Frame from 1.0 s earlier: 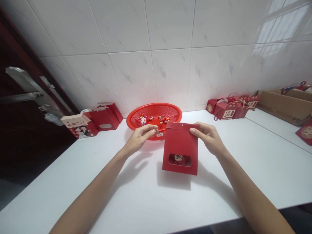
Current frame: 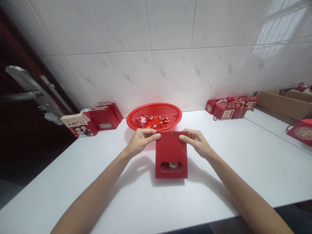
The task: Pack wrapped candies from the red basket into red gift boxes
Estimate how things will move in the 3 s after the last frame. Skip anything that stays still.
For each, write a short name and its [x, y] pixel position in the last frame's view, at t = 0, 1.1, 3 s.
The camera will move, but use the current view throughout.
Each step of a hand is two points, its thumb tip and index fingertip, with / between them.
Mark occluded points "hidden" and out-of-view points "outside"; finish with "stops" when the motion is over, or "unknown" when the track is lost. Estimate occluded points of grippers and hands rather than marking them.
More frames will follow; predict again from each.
red gift box with window: [171, 155] [222, 122] [260, 122]
left hand: [162, 135]/[160, 140] [158, 134]/[159, 133] [155, 141]/[157, 138]
right hand: [179, 136]/[177, 139] [233, 114]/[235, 113] [226, 133]/[233, 131]

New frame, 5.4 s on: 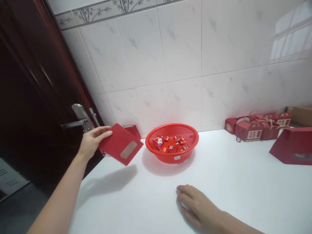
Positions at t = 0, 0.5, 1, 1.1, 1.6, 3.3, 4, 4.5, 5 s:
red gift box with window: [121, 144] [181, 185] [177, 178] [177, 178] [177, 178] [176, 181] stops
left hand: [113, 134]/[113, 129] [181, 190]/[186, 176] [176, 168]/[178, 160] [175, 164]/[179, 158] [176, 154]/[176, 154] [174, 140]/[177, 139] [174, 158]/[174, 155] [191, 142]/[189, 140] unknown
right hand: [184, 206]/[181, 209] [186, 201]/[182, 173] [187, 189]/[183, 174] [187, 188]/[183, 174] [187, 188]/[182, 172] [187, 191]/[183, 172] stops

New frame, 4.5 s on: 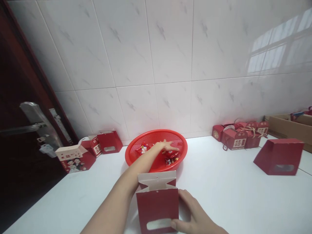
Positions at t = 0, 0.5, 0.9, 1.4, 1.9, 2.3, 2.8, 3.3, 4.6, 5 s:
red gift box with window: [158, 207] [158, 208] [158, 208] [158, 208] [156, 217] [154, 233] outside outside outside outside
right hand: [171, 225]/[167, 195] [171, 224]/[167, 194] [172, 224]/[167, 196] [171, 224]/[167, 194] [171, 233]/[164, 198] outside/[163, 205] outside/[161, 208] outside/[161, 208] outside/[161, 211] outside/[162, 208]

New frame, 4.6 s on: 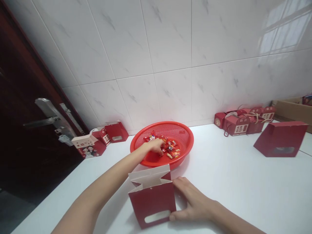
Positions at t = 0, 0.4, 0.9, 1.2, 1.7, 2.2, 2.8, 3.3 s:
handful of red wrapped candies: hidden hidden hidden [196, 158] [196, 157] [195, 163] [193, 164] [192, 165]
left hand: [162, 156]/[163, 152] [168, 149]/[165, 147] [190, 145]/[185, 144] [203, 160]/[192, 153] [189, 134]/[187, 137] [156, 145]/[157, 145] [154, 150]/[156, 145] [154, 146]/[155, 145]
right hand: [170, 224]/[162, 185] [173, 227]/[163, 183] [192, 162]/[188, 155] [192, 157]/[193, 152] [196, 154]/[194, 155] [192, 161]/[192, 160] [188, 165]/[186, 158] [186, 166]/[185, 161]

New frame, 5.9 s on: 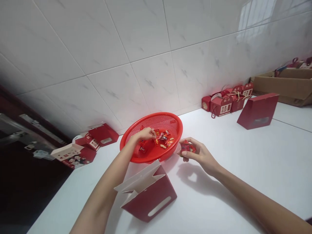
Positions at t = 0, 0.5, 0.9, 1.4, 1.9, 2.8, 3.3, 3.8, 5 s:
handful of red wrapped candies: [187, 148] [188, 146] [189, 144] [185, 145] [169, 132] [158, 125] [157, 127] [159, 127] [157, 130]
red and gold wrapped candy: [157, 135] [174, 130] [180, 137] [177, 140] hidden hidden hidden hidden hidden
left hand: [158, 135]/[154, 138] [174, 131]/[173, 131] [179, 142]/[178, 144] [180, 144]/[181, 136] [164, 127]/[163, 127] [148, 122]/[152, 123] [151, 124]/[155, 126] [155, 125]/[158, 126] [152, 124]/[156, 124]
right hand: [181, 151]/[180, 145] [183, 146]/[181, 142] [185, 143]/[182, 141] [180, 148]/[179, 144] [160, 137]/[164, 132] [157, 118]/[155, 122] [155, 126]/[156, 122] [153, 126]/[157, 122] [151, 126]/[158, 126]

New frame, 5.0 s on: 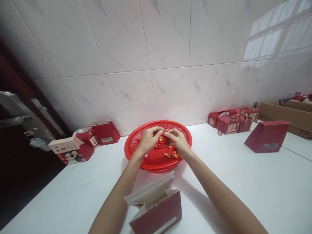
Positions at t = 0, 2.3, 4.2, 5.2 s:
handful of red wrapped candies: [168, 137] [179, 130] [175, 131] [177, 135]
left hand: [163, 131]/[166, 131] [170, 157]/[173, 155] [151, 137]/[155, 136] [159, 143]/[164, 140]
right hand: [163, 133]/[168, 134] [182, 126]/[181, 127] [177, 126]/[177, 128] [177, 131]/[178, 130]

